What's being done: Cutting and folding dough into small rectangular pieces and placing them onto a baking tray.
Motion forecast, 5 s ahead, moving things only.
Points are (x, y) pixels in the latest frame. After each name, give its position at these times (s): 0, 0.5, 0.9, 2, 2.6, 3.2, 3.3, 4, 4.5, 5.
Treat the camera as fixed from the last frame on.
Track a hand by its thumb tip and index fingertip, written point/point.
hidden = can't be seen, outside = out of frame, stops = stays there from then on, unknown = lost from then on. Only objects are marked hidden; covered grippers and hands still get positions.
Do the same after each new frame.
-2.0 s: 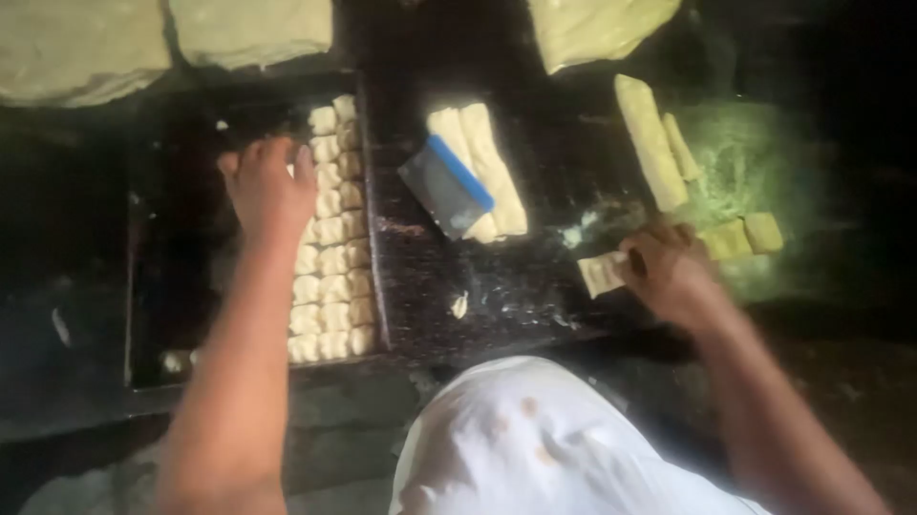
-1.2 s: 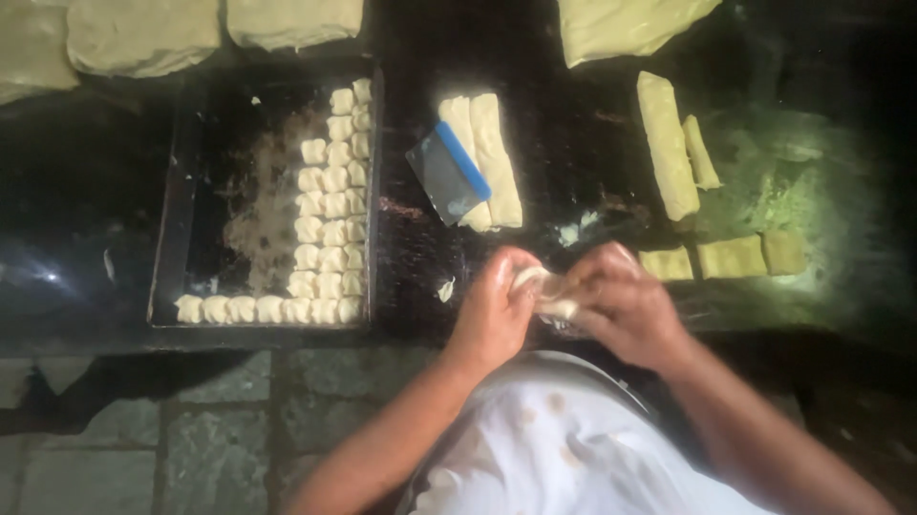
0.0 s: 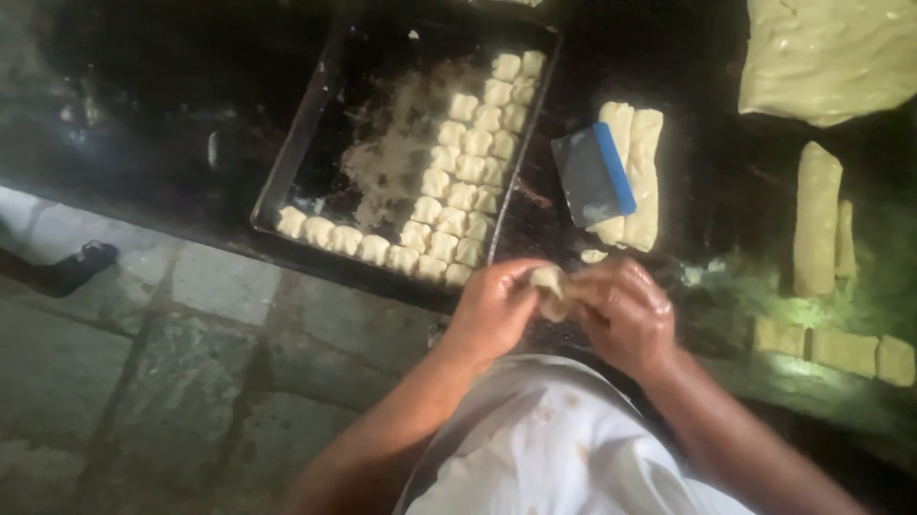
small dough piece: (550, 290) (510, 257) (494, 47) (486, 70) stops
small dough piece: (779, 338) (779, 338) (784, 339) (796, 341) (513, 248) (604, 287) (609, 287) (688, 303) (695, 310) (672, 309)
thin dough strip: (845, 239) (845, 239) (845, 239) (845, 239) (845, 239) (845, 239) (845, 239) (845, 239) (845, 239) (876, 228)
left hand: (543, 288)/(558, 271) (504, 266)/(501, 235) (431, 188)/(429, 163) (619, 189)/(633, 170) (534, 265)/(533, 259) (624, 315)/(627, 293) (637, 305)/(632, 301) (707, 319)/(687, 317) (707, 328)/(717, 303) (692, 321)/(697, 299)
right hand: (563, 300)/(569, 287) (532, 273)/(502, 253) (501, 34)/(498, 37) (826, 346)/(843, 332) (604, 272)/(608, 253) (634, 275)/(645, 247) (631, 290)/(633, 277) (724, 308)/(714, 298) (785, 304)/(790, 279) (882, 262)/(886, 256)

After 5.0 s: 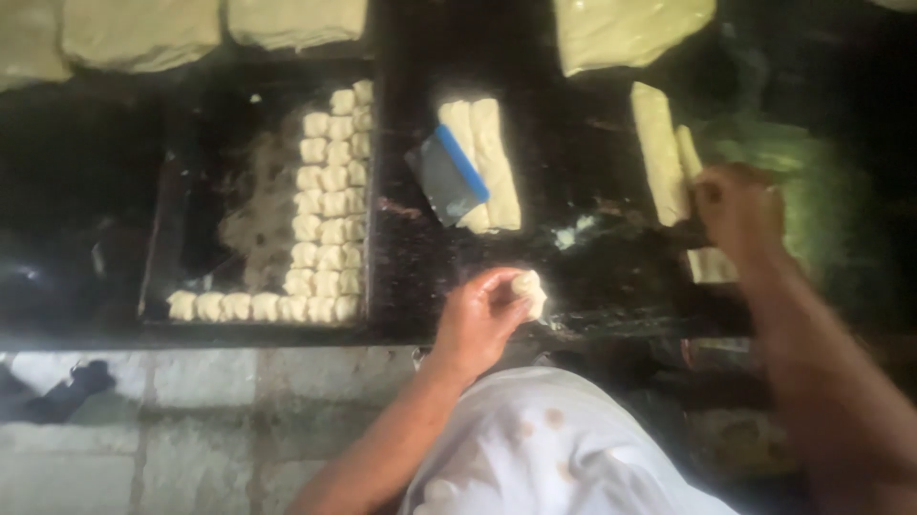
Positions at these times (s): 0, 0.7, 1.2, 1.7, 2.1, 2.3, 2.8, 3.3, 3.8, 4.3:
small dough piece: (529, 292) (485, 260) (514, 274) (497, 282) (427, 277) (369, 274) (336, 178) (310, 103) (314, 99) hidden
thin dough strip: (691, 157) (506, 285) (460, 272) stops
left hand: (528, 301)/(529, 278) (489, 267)/(486, 252) (520, 298)/(520, 284) (490, 278)/(501, 276) (422, 285)/(418, 267) (356, 280)/(330, 243) (218, 207)/(211, 192) (312, 101)/(316, 89) (313, 87)/(317, 88) (334, 108)/(335, 89)
right hand: (703, 186)/(704, 180) (548, 319)/(549, 316) (525, 265)/(531, 234) (512, 315)/(508, 290) (436, 275)/(409, 252) (384, 279)/(364, 260) (308, 100)/(307, 88) (530, 209)/(531, 194) (693, 258)/(693, 246) (760, 241)/(756, 222)

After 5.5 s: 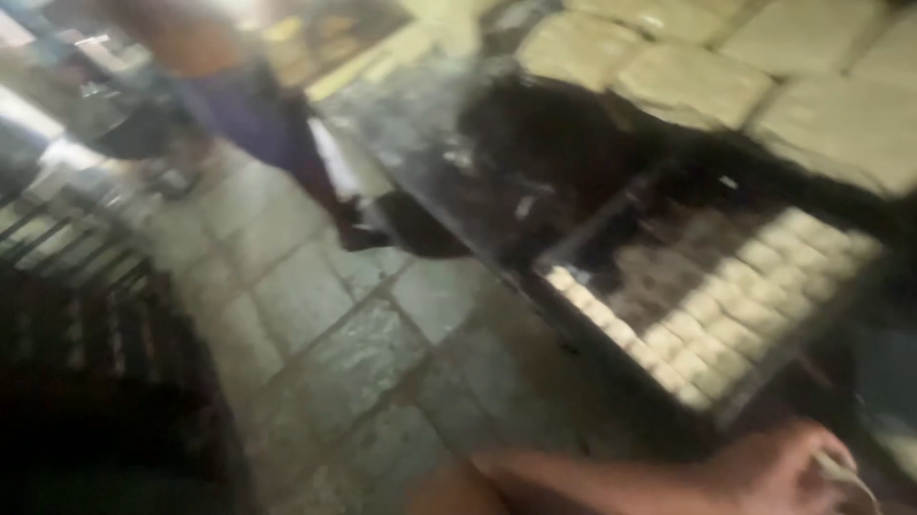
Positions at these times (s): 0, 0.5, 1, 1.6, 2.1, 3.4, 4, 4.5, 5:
small dough piece: (842, 473) (855, 487) (869, 501) (747, 428) (733, 428) hidden (609, 317) stops
small dough piece: hidden hidden hidden hidden hidden hidden outside outside (846, 491)
left hand: (824, 484)/(821, 467) (799, 453)/(816, 409) outside (747, 434)/(738, 382) (580, 319)/(586, 300) (604, 313)/(615, 315) (824, 410)/(845, 388) outside (847, 477)/(849, 464)

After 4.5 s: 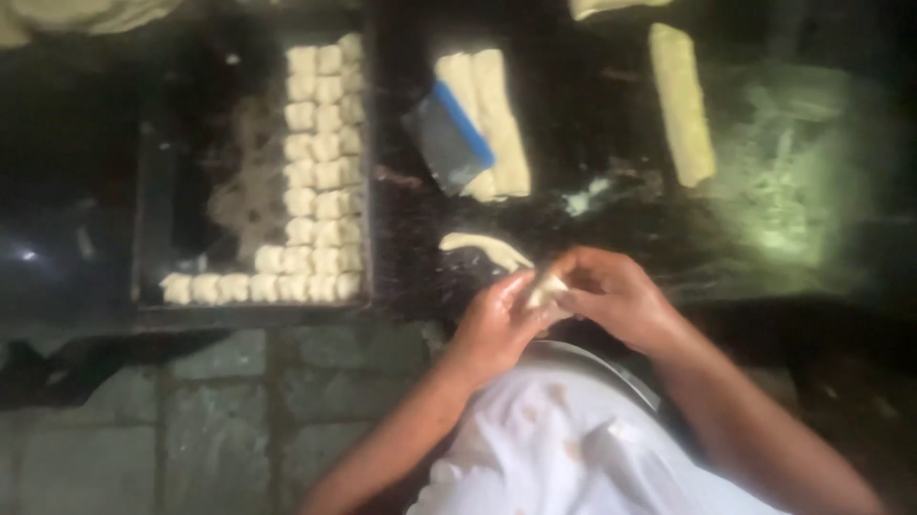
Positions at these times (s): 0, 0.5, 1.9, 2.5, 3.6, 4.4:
small dough piece: (545, 290) (467, 277) (484, 231) (490, 248) hidden hidden
left hand: (548, 305)/(551, 280) (446, 277)/(448, 262) (489, 242)/(475, 220) (496, 265)/(499, 240) (215, 275)/(203, 259) (265, 236)/(254, 223)
right hand: (566, 291)/(558, 278) (474, 305)/(460, 290) (515, 277)/(508, 262) (511, 286)/(503, 261) (306, 237)/(300, 235) (460, 277)/(448, 258)

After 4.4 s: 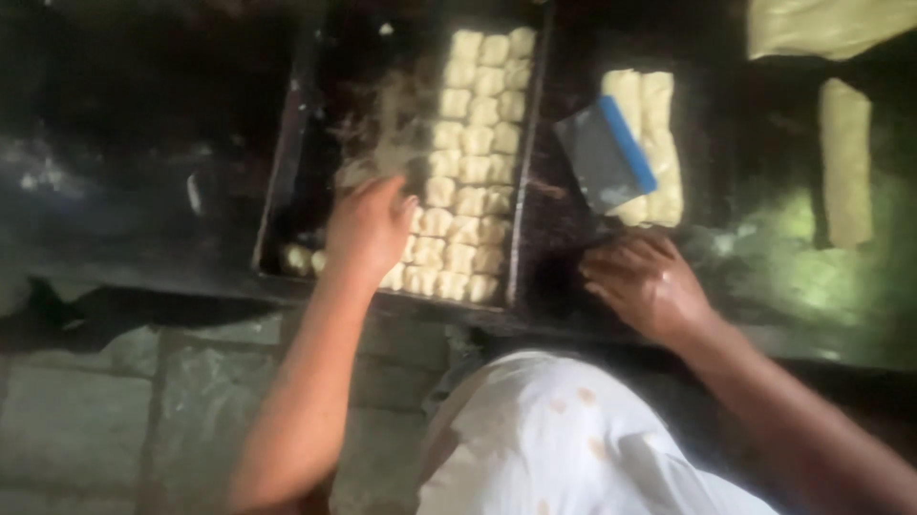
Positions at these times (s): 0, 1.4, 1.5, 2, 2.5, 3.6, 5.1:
dough scraper with blue handle: (606, 154) (606, 154) (606, 154) (606, 154) (606, 154) (606, 154) (745, 185)
long dough strip: (661, 147) (700, 212) (732, 292) outside outside (901, 285) (859, 283)
left hand: (412, 202)/(403, 187) (661, 281)/(670, 231) (675, 266)/(700, 234) (826, 298)/(840, 247) (820, 284)/(829, 263) (721, 280)/(728, 269) (675, 314)/(676, 276)
right hand: (605, 286)/(597, 264) (726, 253)/(749, 211) (769, 316)/(791, 273) outside outside (730, 318)/(753, 276) (749, 178)/(783, 144)

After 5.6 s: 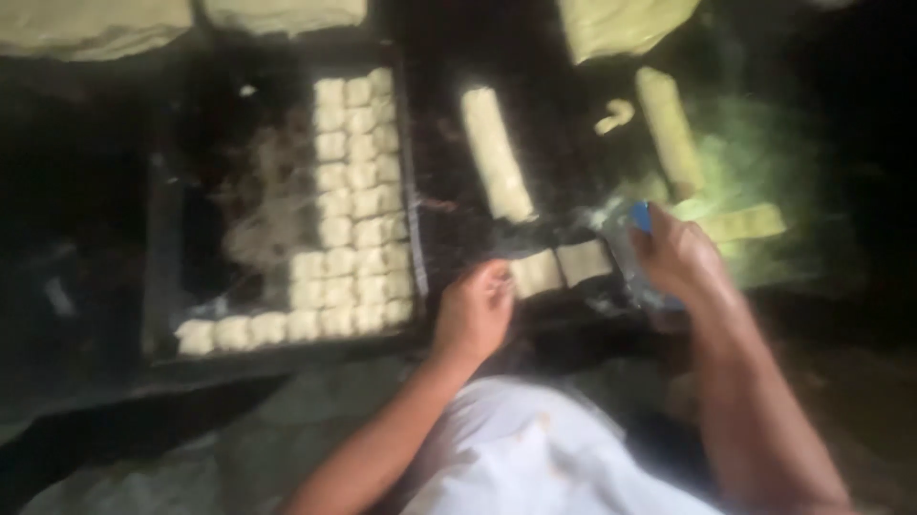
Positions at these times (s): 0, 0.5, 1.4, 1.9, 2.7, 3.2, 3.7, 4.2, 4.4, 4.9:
dough scraper with blue handle: (638, 255) (755, 221) (616, 171) (496, 183) (572, 190) stops
small dough piece: (533, 275) (533, 275) (547, 269) (477, 279) (551, 275) (591, 295) (616, 307) (585, 286) (588, 304) (497, 302)
left hand: (507, 287)/(504, 269) (507, 278)/(504, 260) (537, 279)/(531, 267) (467, 291)/(452, 276) (539, 282)/(531, 251) (584, 294)/(583, 283) (612, 314)/(607, 292) (587, 292)/(571, 272) (570, 306)/(563, 282) (351, 321)/(340, 291)
right hand: (646, 231)/(660, 217) (757, 200)/(773, 182) (611, 146)/(612, 133) (508, 207)/(490, 193) (542, 252)/(533, 244) (599, 292)/(598, 284) (615, 278)/(613, 269) (617, 309)/(614, 302) (598, 295)/(581, 282) (503, 285)/(499, 267)

